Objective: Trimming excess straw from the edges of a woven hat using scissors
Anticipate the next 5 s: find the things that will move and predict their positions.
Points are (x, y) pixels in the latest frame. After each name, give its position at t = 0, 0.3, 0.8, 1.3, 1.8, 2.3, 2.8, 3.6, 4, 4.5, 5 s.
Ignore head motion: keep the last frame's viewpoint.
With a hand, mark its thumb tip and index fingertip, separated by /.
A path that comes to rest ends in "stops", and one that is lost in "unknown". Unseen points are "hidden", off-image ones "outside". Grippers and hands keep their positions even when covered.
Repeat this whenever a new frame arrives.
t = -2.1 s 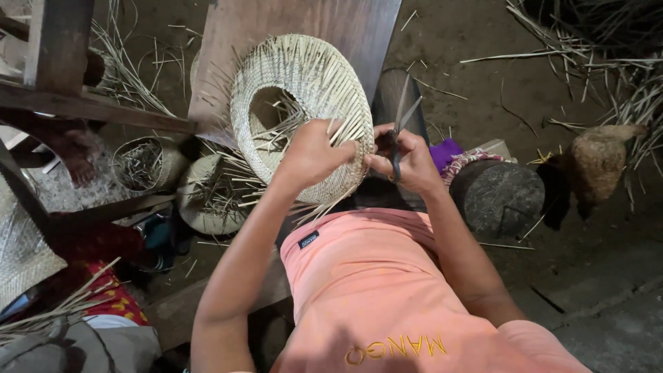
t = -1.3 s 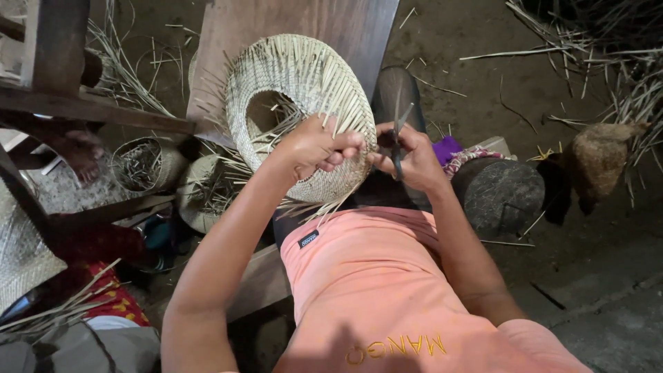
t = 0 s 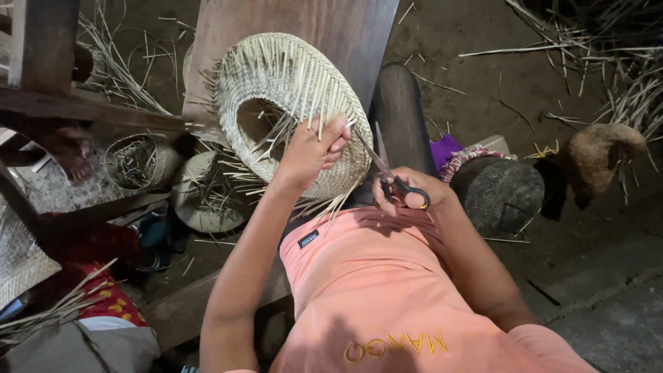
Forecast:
woven straw hat: (294, 114) (294, 115) (292, 117) (293, 116) (288, 114) (286, 115) (281, 120) (268, 125) (271, 120) stops
black-handled scissors: (387, 172) (384, 169) (379, 166) (377, 165) (416, 168) (410, 173) (429, 170) (365, 179) (373, 167) (372, 158) (364, 151)
left hand: (345, 116)/(348, 135) (346, 120)/(348, 141) (351, 127)/(351, 148) (340, 124)/(344, 147) (338, 117)/(343, 137) (337, 119)/(342, 139) (334, 126)/(338, 145) (320, 130)/(327, 151) (320, 128)/(325, 144) (336, 120)/(338, 137) (336, 132)/(337, 146)
right hand: (415, 204)/(375, 198) (411, 198)/(374, 195) (417, 185)/(365, 190) (398, 195)/(364, 177) (400, 192)/(428, 159) (417, 200)/(419, 165) (424, 188)/(424, 160) (384, 207)/(363, 191) (399, 188)/(365, 178) (400, 179)/(373, 168) (392, 171)/(362, 162)

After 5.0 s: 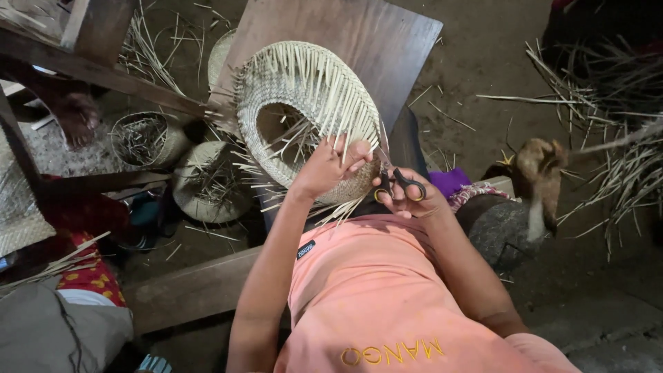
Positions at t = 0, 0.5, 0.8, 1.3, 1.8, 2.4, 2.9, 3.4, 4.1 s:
left hand: (366, 145)/(364, 158) (366, 154)/(362, 162) (366, 158)/(361, 164) (366, 163)/(360, 164) (370, 166)/(363, 163) (368, 172)/(361, 163) (365, 174)/(359, 161) (365, 176)/(359, 161) (378, 155)/(352, 177)

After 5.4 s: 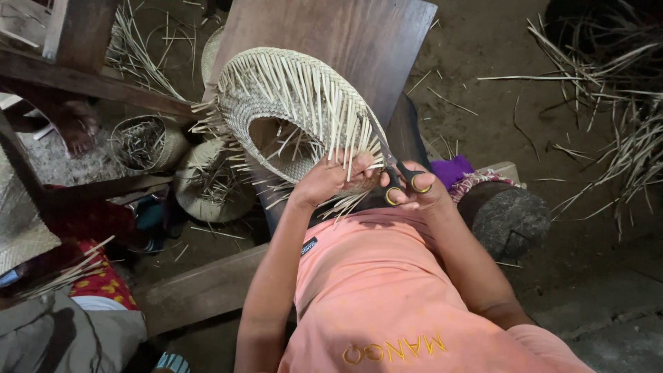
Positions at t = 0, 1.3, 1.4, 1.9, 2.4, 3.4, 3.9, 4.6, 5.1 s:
woven straw hat: (299, 121) (299, 118) (299, 111) (306, 96) (313, 111) (317, 128) (316, 130) (310, 131) (307, 130)
black-handled scissors: (392, 162) (394, 162) (429, 124) (419, 63) (415, 129) (428, 131) (421, 134) (413, 131) (410, 127)
left hand: (370, 153)/(369, 177) (367, 155)/(368, 176) (364, 154)/(362, 175) (350, 148)/(351, 155) (332, 126)/(307, 99) (379, 156)/(393, 147) (374, 135)/(363, 147) (365, 138)/(363, 137) (376, 167)/(341, 170)
right hand: (432, 179)/(387, 181) (429, 183)/(393, 184) (428, 162)/(407, 160) (394, 72)/(405, 68) (385, 150)/(397, 138) (392, 148)/(404, 141) (381, 155)/(395, 146) (376, 154)/(389, 144) (378, 148)/(389, 136)

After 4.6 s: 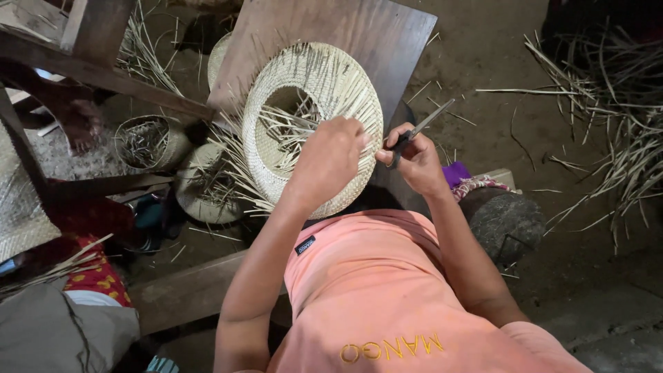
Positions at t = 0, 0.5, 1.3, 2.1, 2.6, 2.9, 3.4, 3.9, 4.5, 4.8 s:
woven straw hat: (313, 128) (310, 127) (304, 127) (303, 130) (304, 129) (303, 126) (302, 125) (292, 109) (287, 111) (286, 112)
black-handled scissors: (412, 133) (409, 128) (401, 124) (400, 127) (401, 127) (397, 126) (394, 125) (387, 163) (371, 171) (373, 168)
left hand: (366, 136)/(364, 136) (375, 164)/(341, 167) (368, 149)/(369, 176) (338, 194)/(349, 184) (371, 148)/(375, 177) (374, 163)/(372, 172) (367, 151)/(359, 164) (343, 121)/(351, 144) stops
right hand: (376, 154)/(389, 144) (378, 148)/(389, 137) (372, 140)/(384, 131) (373, 144)/(383, 137) (372, 142)/(382, 135) (372, 138)/(382, 132) (370, 137)/(379, 130) (382, 197)/(370, 168) (388, 199)/(356, 193) (396, 190)/(369, 193)

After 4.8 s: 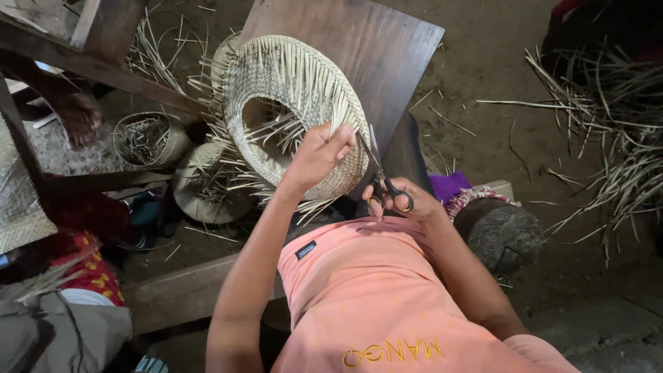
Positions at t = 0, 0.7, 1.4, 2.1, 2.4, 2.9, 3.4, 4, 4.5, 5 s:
black-handled scissors: (380, 176) (385, 173) (379, 167) (379, 166) (379, 165) (381, 165) (388, 165) stops
left hand: (351, 127)/(356, 149) (354, 129)/(359, 151) (362, 136)/(366, 158) (362, 136)/(368, 157) (363, 139)/(369, 161) (364, 140)/(369, 164) (355, 132)/(360, 151) (356, 136)/(364, 156) stops
right hand: (403, 199)/(375, 201) (413, 194)/(376, 192) (409, 188)/(377, 178) (404, 187)/(367, 185) (409, 185)/(367, 185) (407, 188)/(372, 186) (419, 184)/(378, 187) stops

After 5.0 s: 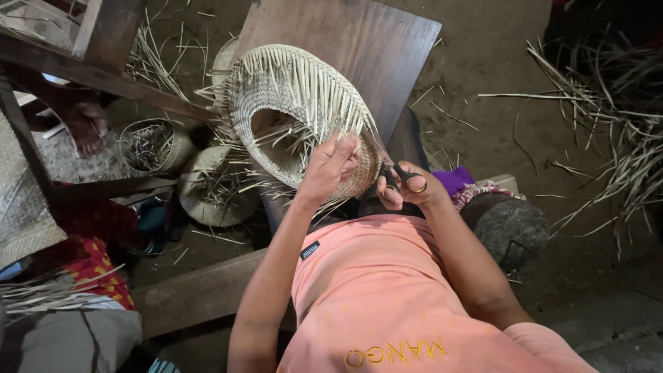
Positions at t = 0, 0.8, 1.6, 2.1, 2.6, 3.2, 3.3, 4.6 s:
right hand: (422, 181)/(379, 187) (417, 179)/(385, 172) (416, 176)/(375, 183) (416, 175)/(376, 183) (428, 167)/(375, 185) (418, 175)/(380, 186) (416, 175)/(380, 185) (418, 176)/(384, 181)

